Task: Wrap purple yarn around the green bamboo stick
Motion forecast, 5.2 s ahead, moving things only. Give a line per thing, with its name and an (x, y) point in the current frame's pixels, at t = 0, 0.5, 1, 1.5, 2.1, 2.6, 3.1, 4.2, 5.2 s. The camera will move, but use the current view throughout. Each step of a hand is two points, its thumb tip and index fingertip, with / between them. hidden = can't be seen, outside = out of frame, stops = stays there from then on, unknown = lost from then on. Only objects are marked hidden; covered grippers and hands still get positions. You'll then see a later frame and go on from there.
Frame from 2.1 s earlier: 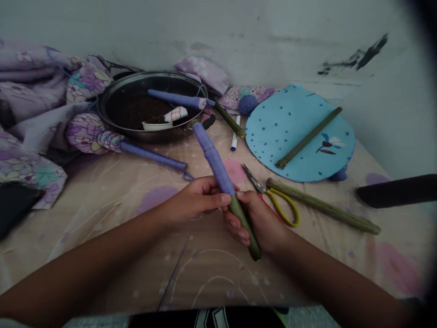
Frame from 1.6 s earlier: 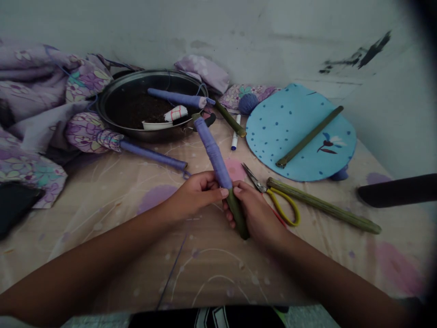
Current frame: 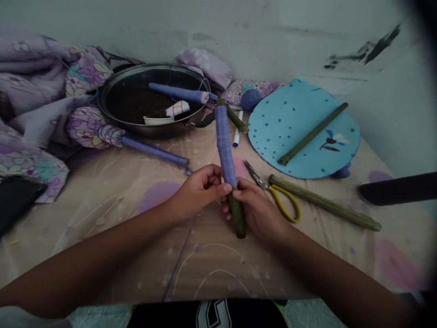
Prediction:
left hand: (235, 188)/(229, 183) (237, 190)/(234, 190) (236, 192)/(233, 190) (232, 184)/(233, 184) (232, 189)/(230, 184) (236, 190)/(233, 187) (236, 191)/(231, 187) (233, 188)/(230, 184) (237, 194)/(233, 186)
right hand: (231, 194)/(227, 189) (236, 192)/(228, 196) (236, 190)/(228, 197) (237, 189)/(232, 189) (230, 191)/(228, 188) (233, 189)/(227, 191) (234, 191)/(229, 191) (233, 193)/(229, 188) (236, 191)/(231, 200)

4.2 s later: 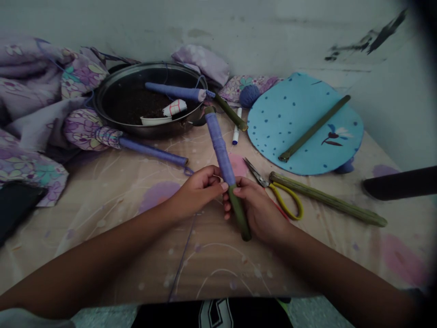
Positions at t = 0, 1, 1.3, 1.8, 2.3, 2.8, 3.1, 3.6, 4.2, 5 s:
left hand: (232, 187)/(228, 183) (236, 193)/(232, 185) (235, 193)/(234, 186) (232, 189)/(230, 183) (234, 190)/(231, 182) (234, 188)/(230, 187) (232, 183)/(235, 177) (233, 187)/(239, 186) (234, 188)/(232, 188) (236, 192)/(234, 188)
right hand: (232, 192)/(228, 187) (235, 190)/(231, 200) (237, 188)/(231, 198) (232, 190)/(228, 189) (234, 188)/(229, 192) (231, 183)/(224, 198) (232, 182)/(228, 187) (236, 177)/(228, 192) (235, 190)/(229, 192) (235, 188)/(232, 197)

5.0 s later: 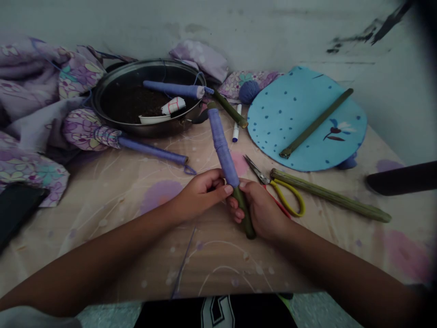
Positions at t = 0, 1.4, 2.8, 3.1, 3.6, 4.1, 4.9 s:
green bamboo stick partly wrapped in purple yarn: (231, 173) (229, 180) (225, 174) (226, 175) (228, 179) (230, 181) (222, 178)
left hand: (236, 189)/(235, 185) (231, 184)/(234, 179) (227, 179)/(227, 179) (228, 179)/(229, 179) (232, 185)/(231, 182) (233, 186)/(233, 184) (228, 179)/(225, 178)
right hand: (236, 186)/(232, 194) (232, 182)/(226, 184) (229, 176)/(223, 192) (230, 176)/(224, 189) (232, 182)/(229, 196) (233, 182)/(227, 194) (229, 178)/(224, 190)

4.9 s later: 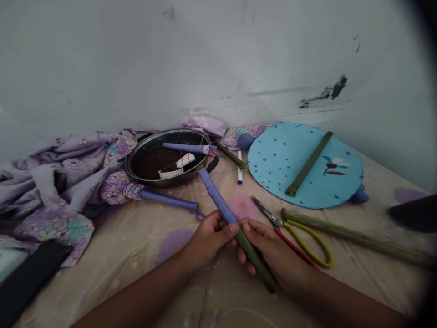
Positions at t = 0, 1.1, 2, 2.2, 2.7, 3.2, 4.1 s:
right hand: (240, 224)/(238, 237) (238, 230)/(236, 230) (239, 223)/(234, 234) (240, 227)/(235, 226) (239, 223)/(237, 238) (240, 233)/(237, 233) (243, 232)/(238, 231)

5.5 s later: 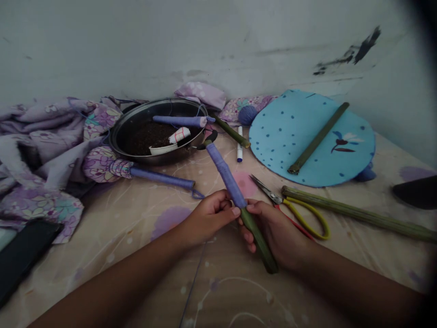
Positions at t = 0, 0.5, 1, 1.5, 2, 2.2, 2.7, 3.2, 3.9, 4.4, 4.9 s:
green bamboo stick partly wrapped in purple yarn: (240, 202) (241, 202) (241, 204) (240, 206) (242, 199) (243, 200) (242, 202) (237, 201) (236, 196) (238, 193) (245, 188)
left hand: (244, 210)/(243, 206) (245, 209)/(242, 203) (245, 210)/(243, 205) (246, 215)/(241, 206) (245, 211)/(241, 204) (244, 210)/(241, 205) (244, 211)/(242, 206) (242, 205)/(238, 200) (243, 202)/(232, 202) (243, 206)/(240, 198) (239, 205)/(233, 208)
right hand: (245, 208)/(241, 215) (248, 211)/(241, 214) (249, 208)/(241, 216) (249, 212)/(242, 220) (250, 206)/(243, 218) (250, 206)/(243, 216) (248, 208)/(243, 222) (240, 204)/(236, 211) (241, 204)/(237, 210) (243, 199)/(238, 207) (246, 198)/(248, 197)

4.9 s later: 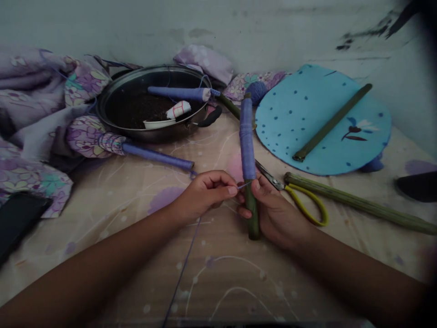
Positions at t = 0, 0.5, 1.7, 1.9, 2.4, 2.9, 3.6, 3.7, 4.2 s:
green bamboo stick partly wrapped in purple yarn: (249, 170) (245, 178) stops
left hand: (241, 188)/(234, 191) (240, 185)/(235, 189) (245, 196)/(245, 190) (246, 194)/(245, 192) (249, 201)/(249, 195) (248, 199)/(249, 192) (246, 193)/(250, 186) (246, 193)/(249, 187) (249, 198)/(250, 195)
right hand: (250, 180)/(251, 180) (250, 177)/(244, 192) (248, 194)/(241, 203) (246, 191)/(238, 202) (247, 194)/(243, 203) (248, 197)/(243, 204) (242, 194)/(244, 190) (243, 194)/(244, 191) (247, 195)/(243, 200)

